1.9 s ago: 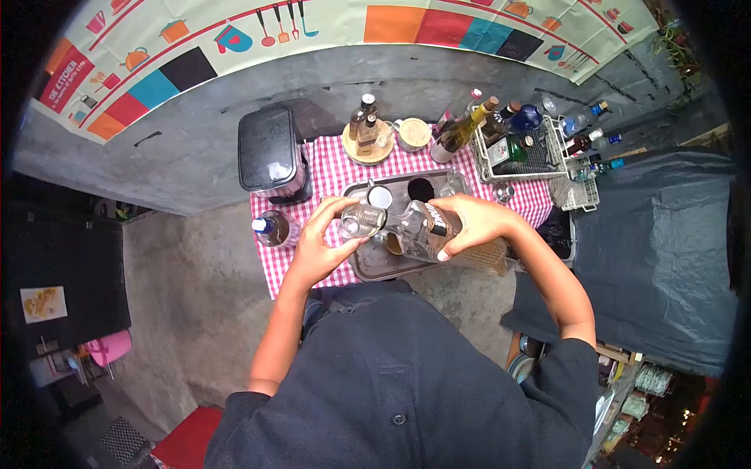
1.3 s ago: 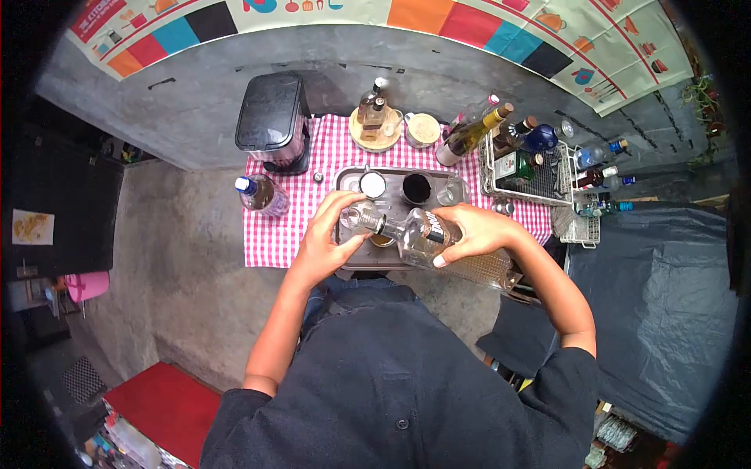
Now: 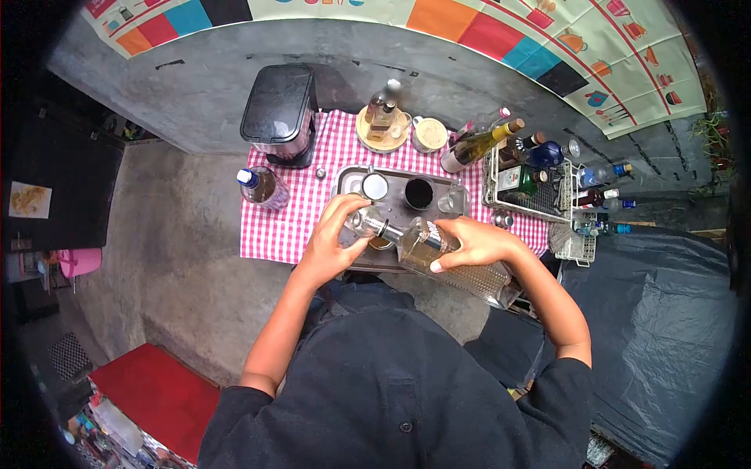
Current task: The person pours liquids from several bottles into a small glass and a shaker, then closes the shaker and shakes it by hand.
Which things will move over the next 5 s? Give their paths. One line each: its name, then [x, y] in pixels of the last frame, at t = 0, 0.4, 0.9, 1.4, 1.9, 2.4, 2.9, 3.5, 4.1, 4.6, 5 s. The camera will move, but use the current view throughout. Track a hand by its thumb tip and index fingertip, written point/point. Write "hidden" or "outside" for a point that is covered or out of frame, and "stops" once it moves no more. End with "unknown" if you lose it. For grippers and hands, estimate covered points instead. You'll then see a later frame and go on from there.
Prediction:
clear square DRUM liquor bottle: [444, 254] [423, 248] [394, 241] [380, 235] [355, 233] [304, 213] [297, 185] [298, 196] stops
small clear shot glass: [361, 222] [343, 213] [319, 202] [309, 192] [279, 183] [227, 188] [211, 195] [239, 205] [319, 230] [345, 216] [352, 208]
left hand: [366, 239]/[368, 203] [348, 230]/[348, 196] [322, 222]/[321, 185] [315, 213]/[312, 174] [284, 208]/[286, 163] [232, 209]/[236, 170] [216, 213]/[217, 175] [245, 227]/[243, 185] [327, 247]/[322, 213] [354, 223]/[342, 203] [358, 217]/[347, 194]
right hand: [435, 271]/[433, 236] [414, 265]/[416, 234] [382, 258]/[397, 231] [373, 255]/[382, 222] [352, 260]/[360, 208] [292, 239]/[318, 194] [288, 201]/[308, 171] [299, 219]/[312, 182] [379, 248]/[393, 206] [383, 253]/[389, 211] [382, 253]/[387, 211]

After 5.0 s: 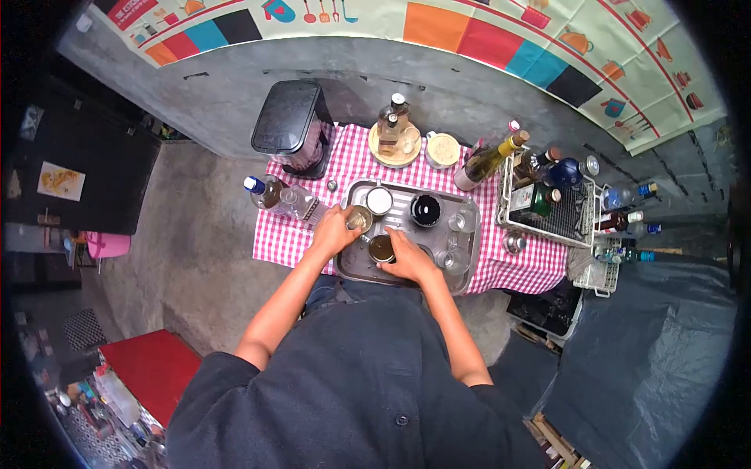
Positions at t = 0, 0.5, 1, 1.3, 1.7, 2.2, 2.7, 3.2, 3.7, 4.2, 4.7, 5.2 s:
clear square DRUM liquor bottle: [302, 205] [302, 205] [302, 205] [302, 205] [305, 206] [313, 209] [316, 201] [342, 178] [334, 200] [337, 220] [344, 223] [347, 220]
small clear shot glass: [354, 220] [344, 229] [272, 239] [248, 227] [235, 219] [228, 216] [228, 210] [228, 194] [268, 192] [265, 195] [270, 197] [272, 196]
left hand: [359, 229]/[351, 206] [350, 245]/[349, 216] [281, 256]/[279, 227] [254, 243]/[254, 215] [238, 235]/[239, 210] [232, 229]/[231, 204] [234, 223]/[229, 196] [235, 208]/[228, 176] [272, 211]/[267, 173] [269, 212]/[270, 175] [274, 215]/[278, 180] [277, 214]/[278, 181]
right hand: [380, 266]/[389, 226] [372, 256]/[387, 218] [338, 243]/[348, 203] [309, 229]/[322, 182] [302, 232]/[319, 191] [305, 228]/[318, 195] [306, 218]/[324, 197] [341, 198]/[341, 155] [336, 239]/[357, 183] [361, 259]/[371, 205] [365, 260]/[381, 210] [370, 261]/[384, 206]

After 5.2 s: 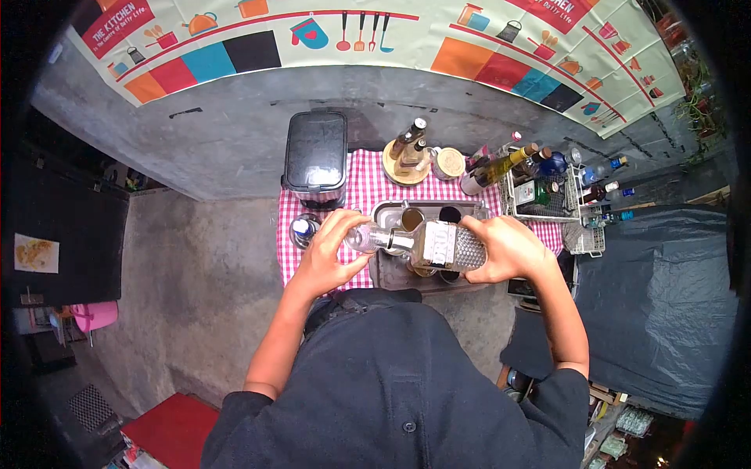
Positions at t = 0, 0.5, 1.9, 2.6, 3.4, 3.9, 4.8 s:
clear square DRUM liquor bottle: [448, 246] [447, 245] [357, 239] [346, 228] stops
small clear shot glass: [361, 237] [363, 238] [284, 248] [277, 258] [352, 263] [383, 263] [385, 250]
left hand: [368, 254]/[368, 222] [369, 254]/[362, 220] [284, 266]/[268, 231] [279, 275]/[263, 242] [368, 277]/[360, 242] [402, 271]/[391, 249] [399, 259]/[389, 240]
right hand: [474, 275]/[469, 228] [473, 274]/[469, 226] [357, 263]/[357, 228] [339, 242]/[351, 219] [400, 286]/[398, 279] [446, 323]/[443, 319] [457, 317]/[453, 313]

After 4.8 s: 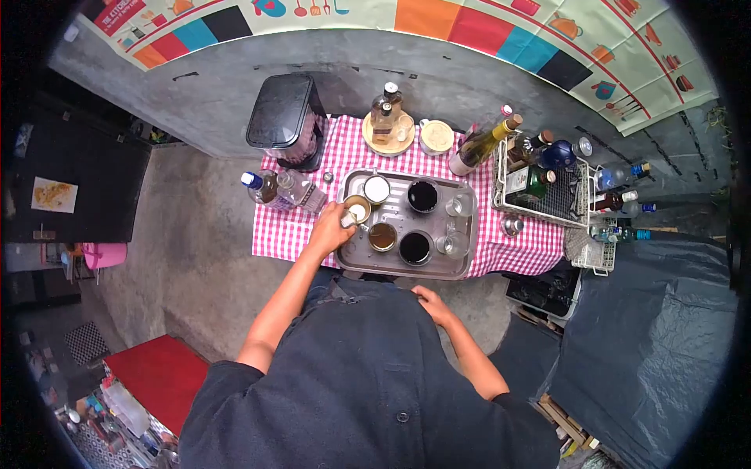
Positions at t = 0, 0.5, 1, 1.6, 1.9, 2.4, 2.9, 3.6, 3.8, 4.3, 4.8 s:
small clear shot glass: [350, 218] [351, 211] [310, 202] [217, 187] [221, 186] [284, 227] [300, 223] stops
flat amber whisky bottle: [386, 103] [386, 103] [386, 103] [386, 103] [386, 103] [386, 103] [386, 103] [386, 103] [383, 108] [382, 103] [389, 46]
black whisky bottle cap with shiny top: [392, 89] [392, 89] [392, 89] [392, 89] [392, 89] [392, 89] [392, 89] [392, 89] [391, 91] [393, 87] [423, 7]
left hand: [353, 227]/[346, 205] [352, 220]/[349, 196] [317, 223]/[328, 185] [224, 209]/[228, 173] [229, 207]/[230, 172] [291, 236]/[282, 217] [307, 229]/[294, 215] [285, 267]/[276, 261] [277, 274]/[269, 267] [260, 259]/[255, 251] [206, 198]/[204, 190]
right hand: [411, 303]/[409, 299] [394, 274]/[394, 264] [362, 248]/[363, 239] [325, 225]/[335, 207] [346, 210]/[357, 190] [361, 203]/[365, 184] [380, 218]/[380, 196] [403, 101]/[400, 79] [394, 103]/[383, 84] [394, 98]/[390, 85] [394, 21]/[411, 14]

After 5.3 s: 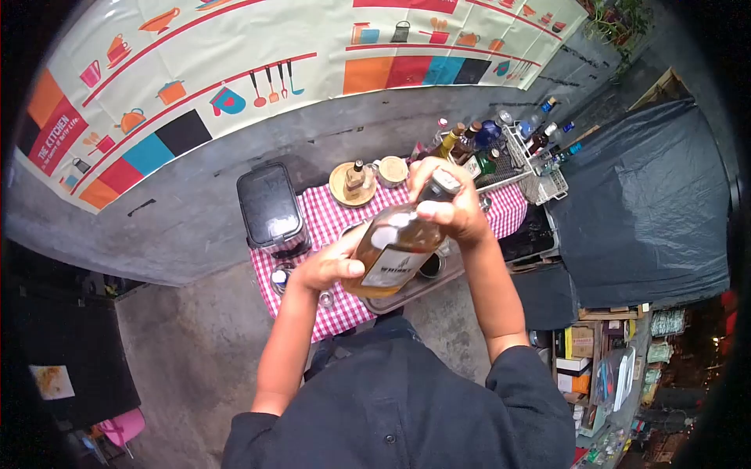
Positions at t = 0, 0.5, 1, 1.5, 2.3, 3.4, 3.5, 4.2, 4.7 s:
flat amber whisky bottle: [393, 246] [410, 285] [450, 288] [437, 275] [369, 284] [303, 324] [298, 325] [286, 311] [297, 312]
black whisky bottle cap with shiny top: [444, 184] [448, 252] [490, 246] [467, 235] [383, 247] [295, 298] [292, 298] [277, 285] [298, 288]
left hand: [361, 271]/[391, 221] [417, 315]/[393, 268] [456, 309]/[437, 265] [455, 293]/[426, 255] [384, 311]/[358, 261] [312, 349]/[292, 297] [308, 349]/[287, 298] [295, 340]/[279, 285] [301, 340]/[287, 288]
right hand: [420, 215]/[417, 196] [441, 274]/[432, 238] [476, 247]/[471, 247] [464, 252]/[457, 228] [393, 261]/[369, 233] [300, 322]/[280, 269] [293, 327]/[278, 276] [279, 306]/[265, 275] [296, 310]/[289, 283]

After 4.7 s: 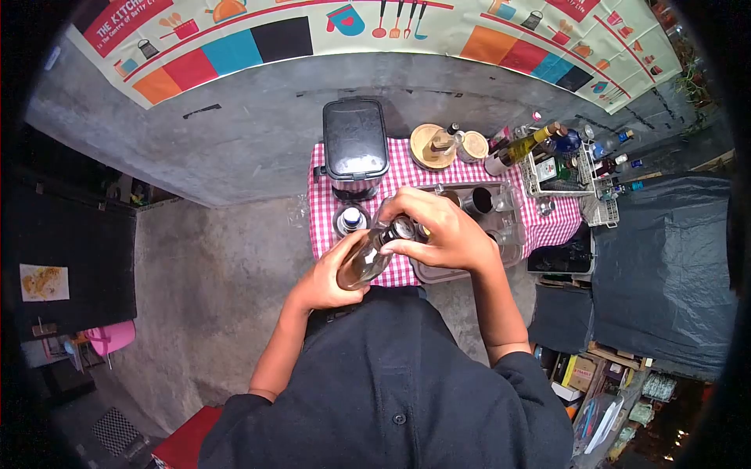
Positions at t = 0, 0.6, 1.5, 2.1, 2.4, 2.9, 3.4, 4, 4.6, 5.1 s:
flat amber whisky bottle: [368, 257] [373, 257] [362, 268] [347, 256] [346, 259] [347, 264] [335, 258] [331, 252] [476, 241] [501, 234]
black whisky bottle cap with shiny top: [401, 229] [414, 231] [398, 241] [375, 230] [372, 235] [379, 243] [377, 155] [364, 150] stops
left hand: [364, 289]/[365, 228] [367, 288]/[367, 225] [356, 304]/[374, 239] [344, 291]/[350, 228] [344, 294]/[356, 231] [341, 300]/[365, 243] [333, 296]/[339, 238] [331, 289]/[329, 229] [495, 274]/[466, 219] [531, 260]/[489, 220]
right hand: [389, 252]/[391, 220] [402, 254]/[405, 220] [397, 264]/[389, 235] [378, 253]/[369, 225] [380, 255]/[371, 228] [400, 252]/[381, 237] [376, 166]/[375, 145] [387, 159]/[389, 116] [468, 298]/[482, 221] [492, 288]/[495, 217]

